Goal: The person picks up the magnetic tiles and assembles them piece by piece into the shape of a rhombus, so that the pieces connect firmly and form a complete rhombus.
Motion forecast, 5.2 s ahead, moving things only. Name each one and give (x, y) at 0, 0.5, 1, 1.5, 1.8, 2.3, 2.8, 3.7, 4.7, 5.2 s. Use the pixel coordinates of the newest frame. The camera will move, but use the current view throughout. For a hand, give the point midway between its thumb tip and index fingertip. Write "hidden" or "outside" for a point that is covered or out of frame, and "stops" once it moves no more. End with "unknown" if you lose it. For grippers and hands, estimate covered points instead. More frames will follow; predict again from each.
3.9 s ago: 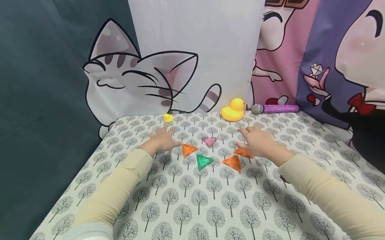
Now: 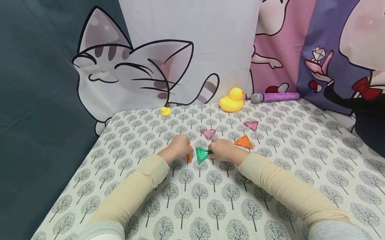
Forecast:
orange triangular magnetic tile: (233, 157) (233, 157) (233, 157) (233, 157) (233, 157) (231, 155) (232, 156) (221, 154) (202, 158) (202, 157)
left hand: (189, 152) (193, 152) (194, 150) stops
right hand: (209, 158) (209, 158) (211, 155) (223, 150) (230, 154) (235, 158) (235, 156) (221, 152) (202, 156) (202, 154)

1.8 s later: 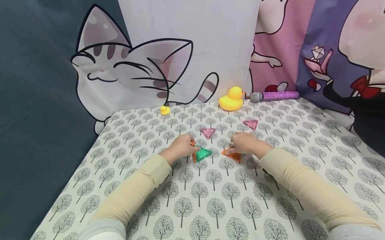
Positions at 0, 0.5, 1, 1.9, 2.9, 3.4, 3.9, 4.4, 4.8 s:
orange triangular magnetic tile: (194, 154) (194, 154) (194, 155) (194, 154) (194, 154) (194, 151) (199, 146) hidden hidden
orange triangular magnetic tile: (233, 155) (231, 154) (232, 155) (221, 153) (203, 157) (202, 156) (201, 156) (198, 152) (185, 147)
left hand: (197, 149) (197, 149) (197, 149) (197, 149) (197, 149) (196, 149) (202, 149) (196, 145) (183, 140)
right hand: (230, 153) (235, 157) (235, 155) (221, 151) (202, 155) (202, 153) (207, 151) (217, 148) (224, 146)

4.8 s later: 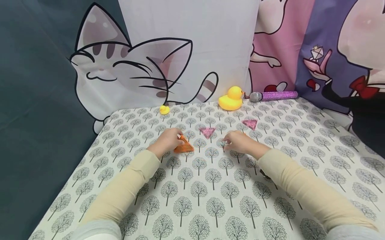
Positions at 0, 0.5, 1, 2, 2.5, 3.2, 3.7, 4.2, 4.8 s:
orange triangular magnetic tile: (184, 147) (178, 146) (175, 144) (172, 141) stops
orange triangular magnetic tile: (243, 139) (243, 140) (243, 140) (241, 140) (241, 139) (241, 142) (238, 142) (228, 148) (224, 150)
pink triangular magnetic tile: (207, 132) (207, 132) (207, 132) (208, 132) (209, 132) (212, 142) (213, 146) stops
left hand: (183, 140) (176, 139) (173, 137) (203, 138) (204, 140) (205, 149) (203, 151) (205, 153) (209, 152)
right hand: (224, 146) (231, 143) (243, 137) (241, 139) (243, 141) (243, 141) (239, 143) (230, 150) (225, 153)

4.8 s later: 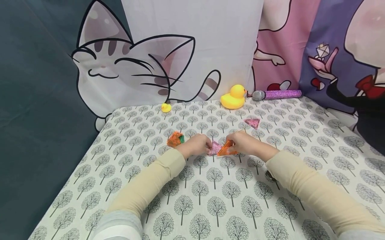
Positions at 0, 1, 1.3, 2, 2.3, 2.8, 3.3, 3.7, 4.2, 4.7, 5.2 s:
orange triangular magnetic tile: (226, 150) (217, 150) stops
pink triangular magnetic tile: (253, 123) (253, 123) (253, 123) (253, 123) (253, 123) (252, 122) (251, 125) (246, 131) (241, 136) (240, 139) (239, 140)
right hand: (227, 152) (221, 153) (224, 152) (236, 142) (246, 134) (257, 132) (254, 134) (252, 139) (249, 144) (247, 149) (244, 150)

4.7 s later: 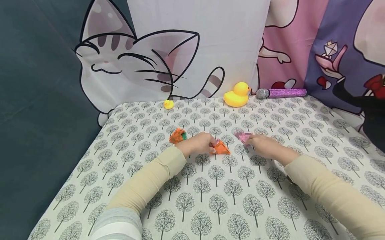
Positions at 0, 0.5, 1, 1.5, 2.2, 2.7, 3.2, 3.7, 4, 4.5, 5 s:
pink triangular magnetic tile: (243, 137) (242, 138) (243, 139) (242, 139) (241, 138) (235, 139) (230, 141) (228, 142) (229, 142) (229, 144) hidden
left hand: (215, 153) (215, 153) (215, 154) (215, 153) (215, 153) (215, 154) (215, 153) (215, 153) (214, 152) (214, 149) (194, 131)
right hand: (250, 148) (247, 148) (247, 139) (249, 144) (245, 136) (238, 138) (233, 140) (229, 143) (229, 144) (230, 146) (230, 147)

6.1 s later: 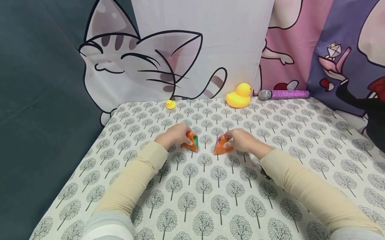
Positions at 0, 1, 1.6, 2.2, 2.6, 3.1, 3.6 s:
orange triangular magnetic tile: (192, 135) (205, 137) (206, 136) (207, 137) (207, 137) (209, 137) hidden
green triangular magnetic tile: (196, 141) (208, 143) (210, 143) (211, 144) (212, 144) hidden hidden
orange triangular magnetic tile: (191, 145) (203, 147) (205, 147) (206, 148) stops
left hand: (191, 141) (203, 142) (204, 143) (206, 143) (208, 144) stops

